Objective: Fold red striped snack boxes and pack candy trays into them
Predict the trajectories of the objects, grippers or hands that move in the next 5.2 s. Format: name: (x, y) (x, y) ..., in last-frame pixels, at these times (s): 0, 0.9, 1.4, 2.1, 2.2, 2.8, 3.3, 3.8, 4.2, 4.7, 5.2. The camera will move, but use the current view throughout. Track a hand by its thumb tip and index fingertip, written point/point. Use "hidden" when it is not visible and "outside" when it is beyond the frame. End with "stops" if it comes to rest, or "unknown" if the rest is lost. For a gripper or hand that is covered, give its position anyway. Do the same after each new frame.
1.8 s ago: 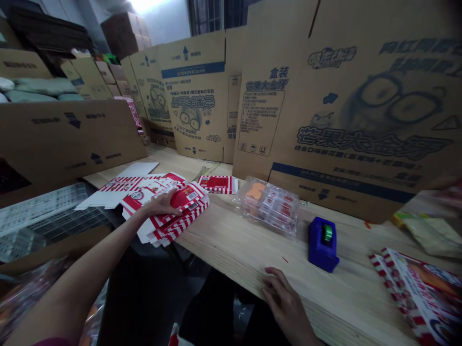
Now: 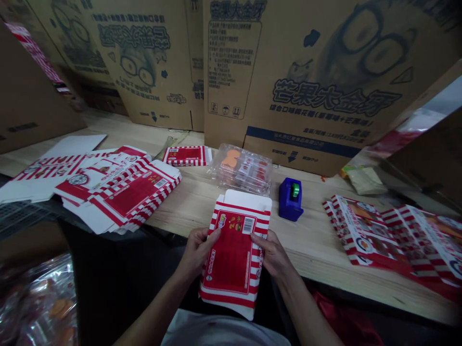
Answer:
red striped snack box: (235, 254) (245, 240) (234, 265) (236, 275) (236, 275) (234, 278) (234, 285) stops
left hand: (220, 232)/(224, 241) (226, 255)/(231, 261) (222, 226)/(225, 223) (225, 240)/(225, 225) (224, 235)/(225, 231) (225, 234)/(226, 225) (226, 241)/(226, 243) (228, 239)/(226, 243) (225, 244)/(227, 243) (225, 242)/(225, 247) (228, 240)/(230, 237)
right hand: (251, 235)/(245, 224) (258, 221)/(256, 212) (249, 242)/(248, 229) (263, 237)/(259, 233) (263, 238)/(259, 238) (258, 241)/(257, 238) (254, 247)/(254, 248) (257, 242)/(256, 245) (255, 252)/(253, 252) (302, 204)/(301, 206) (298, 215)/(294, 217)

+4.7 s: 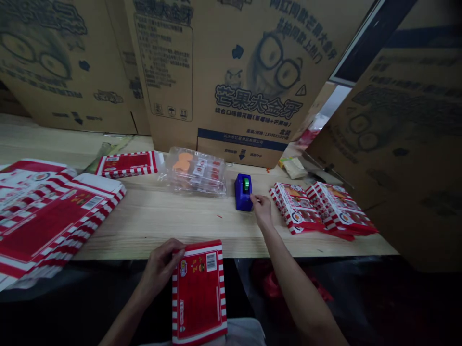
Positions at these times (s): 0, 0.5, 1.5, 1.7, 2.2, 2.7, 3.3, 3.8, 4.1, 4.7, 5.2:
red striped snack box: (199, 292) (199, 289) (166, 307) (166, 305) (173, 291) (177, 238) (174, 236) (177, 232) (177, 235) (177, 236) (180, 238)
clear wrapped candy tray: (196, 169) (196, 169) (196, 169) (196, 169) (196, 169) (195, 172) (204, 173) (244, 239) (239, 239) (239, 238) (215, 234)
left hand: (184, 251)/(185, 255) (187, 247)/(190, 243) (202, 243)/(200, 245) (200, 244)/(200, 245) (175, 232)/(176, 230) (163, 257)/(154, 218) (176, 266)/(191, 218) (185, 253)/(190, 216) (186, 258)/(195, 219) (187, 261)/(195, 218) (191, 263)/(198, 220)
right hand: (252, 195)/(252, 197) (250, 205)/(248, 208) (201, 256)/(212, 256) (199, 261)/(206, 248) (202, 243)/(201, 242) (194, 152)/(192, 151) (204, 150)/(202, 153) (241, 209)/(235, 205) (220, 226)/(212, 220) (258, 227)/(253, 225) (219, 231)/(217, 222)

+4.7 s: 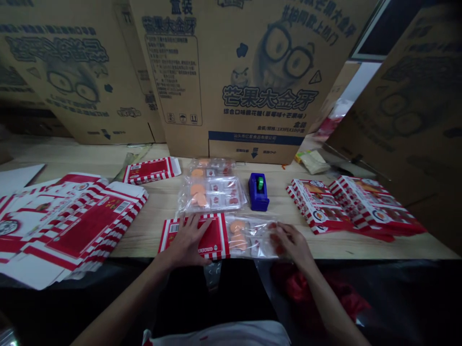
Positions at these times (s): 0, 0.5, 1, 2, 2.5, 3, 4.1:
red striped snack box: (195, 236) (198, 238) (197, 238) (221, 290) (258, 290) (249, 273) (219, 288)
clear wrapped candy tray: (256, 238) (231, 234) hidden hidden hidden hidden hidden
clear wrapped candy tray: (212, 196) (212, 196) (212, 196) (212, 196) (217, 215) (208, 179) (209, 213)
left hand: (206, 260)/(210, 219) (210, 262)/(213, 221) (209, 258)/(213, 220) (214, 240)/(214, 234) (211, 226)/(220, 226) (201, 186)/(204, 185) (202, 251)/(199, 234)
right hand: (275, 226)/(270, 224) (235, 231)/(232, 222) (224, 243)/(223, 229) (241, 247)/(246, 235) (261, 246)/(259, 235) (257, 238)/(258, 227) (236, 250)/(237, 230)

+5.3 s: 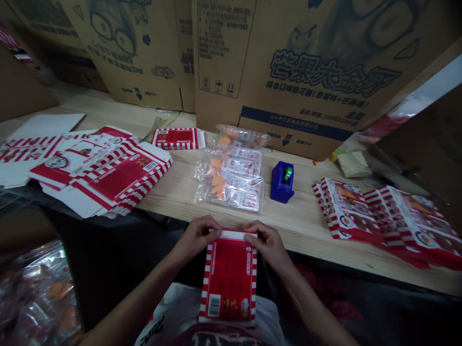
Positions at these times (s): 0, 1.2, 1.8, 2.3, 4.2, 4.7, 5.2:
red striped snack box: (230, 278) (231, 275) (233, 268) (232, 271) (435, 187) (369, 197) (369, 197)
red striped snack box: (127, 175) (127, 175) (127, 175) (127, 175) hidden (138, 172) (128, 165)
right hand: (247, 234)/(246, 236) (268, 213)/(267, 211) (291, 186)/(288, 188) unknown

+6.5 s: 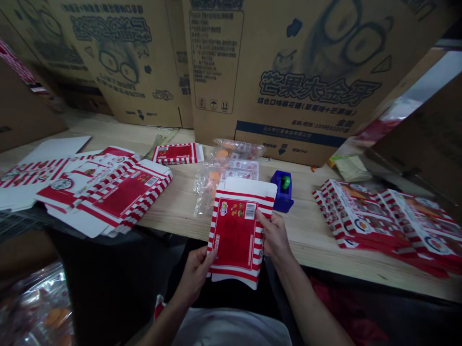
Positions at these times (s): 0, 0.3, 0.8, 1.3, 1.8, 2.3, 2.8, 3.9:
red striped snack box: (240, 233) (240, 237) (229, 269) (228, 269) (226, 274) (226, 279) (228, 277) (230, 272)
left hand: (219, 251)/(222, 261) (219, 252)/(224, 248) (216, 235)/(215, 214) (216, 221)/(213, 220) (216, 226)/(216, 229) (219, 232)/(218, 239) (219, 229)/(216, 235) (222, 233)/(221, 234)
right hand: (255, 211)/(251, 208) (253, 214)/(250, 212) (255, 235)/(257, 218) (252, 227)/(250, 222) (247, 231)/(248, 234) (245, 237)/(243, 239) (246, 231)/(248, 235) (287, 192)/(285, 198)

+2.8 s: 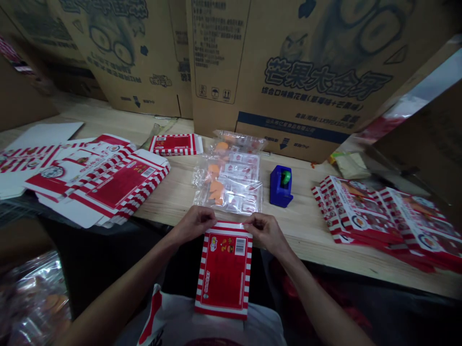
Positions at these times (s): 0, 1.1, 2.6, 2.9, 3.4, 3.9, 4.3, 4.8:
red striped snack box: (225, 269) (227, 264) (197, 284) (193, 281) (175, 249) (203, 213) stops
clear wrapped candy tray: (229, 196) (229, 196) (229, 196) (229, 196) (231, 199) (273, 219) (275, 231) (270, 234)
left hand: (217, 222)/(214, 228) (220, 227)/(219, 227) (233, 239)/(232, 239) (213, 243)/(215, 241) (141, 214)/(137, 210) (196, 233)/(181, 200) (204, 236)/(219, 197) (208, 234)/(221, 198)
right hand: (244, 225)/(246, 229) (287, 188)/(284, 193) (228, 249)/(235, 243) (226, 241)/(222, 245) (228, 177)/(226, 179) (287, 193)/(282, 193) (280, 202)/(273, 194) (272, 202)/(262, 194)

